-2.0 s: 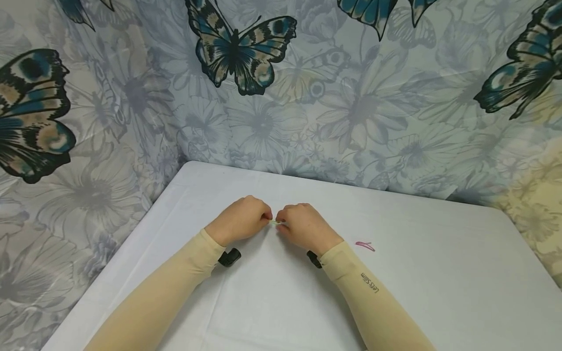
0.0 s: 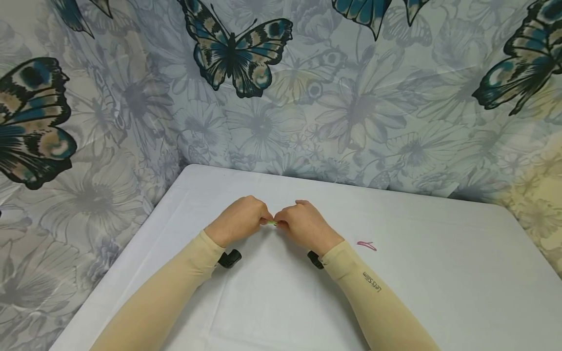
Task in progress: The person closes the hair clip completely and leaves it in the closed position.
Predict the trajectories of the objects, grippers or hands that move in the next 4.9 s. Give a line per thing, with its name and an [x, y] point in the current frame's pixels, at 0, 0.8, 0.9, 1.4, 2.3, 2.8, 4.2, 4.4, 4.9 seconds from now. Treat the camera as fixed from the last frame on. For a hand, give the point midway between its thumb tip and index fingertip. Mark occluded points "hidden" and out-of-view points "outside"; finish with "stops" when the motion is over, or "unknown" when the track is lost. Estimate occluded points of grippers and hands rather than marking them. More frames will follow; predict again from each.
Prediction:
left hand: [273, 222] [274, 223] [275, 223] [274, 223] [279, 225] [282, 226] [289, 227] [299, 227] [309, 233]
right hand: [284, 226] [284, 226] [284, 226] [285, 226] [287, 225] [288, 228] [317, 227] [324, 228] [319, 233]

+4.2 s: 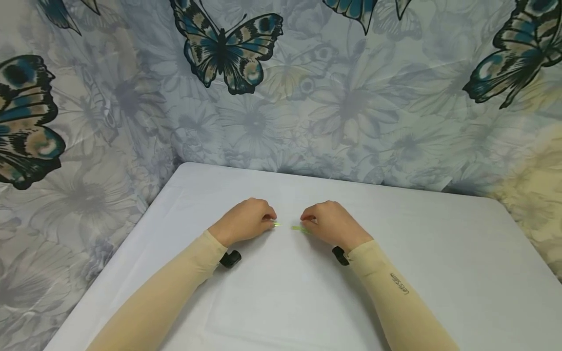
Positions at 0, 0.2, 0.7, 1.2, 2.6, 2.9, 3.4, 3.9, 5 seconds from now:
left hand: [283, 224] [293, 223] [303, 230] stops

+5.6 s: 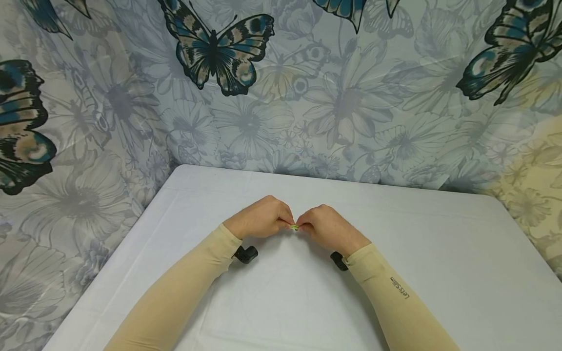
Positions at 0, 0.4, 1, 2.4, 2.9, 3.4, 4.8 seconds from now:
left hand: [300, 229] [300, 229] [300, 229] [299, 228] [297, 230] [296, 227] [329, 233]
right hand: [306, 230] [306, 230] [305, 231] [306, 229] [309, 228] [309, 227] [343, 231]

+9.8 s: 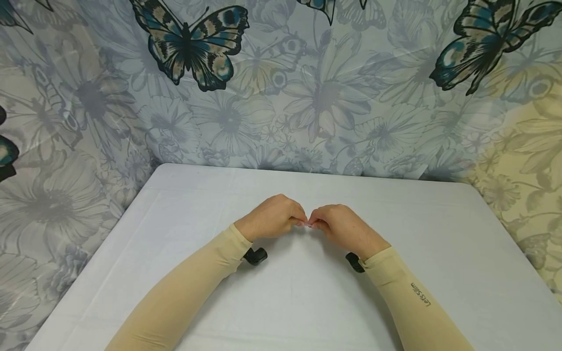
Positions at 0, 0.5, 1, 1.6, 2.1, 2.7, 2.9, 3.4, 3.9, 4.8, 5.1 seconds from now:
left hand: [314, 226] [313, 227] [314, 225] [312, 225] [309, 226] [312, 222] [312, 218] [341, 227] [346, 232] [342, 224] [344, 223]
right hand: [320, 226] [320, 227] [320, 225] [320, 226] [326, 223] [335, 219] [339, 220] [356, 228] [352, 228] stops

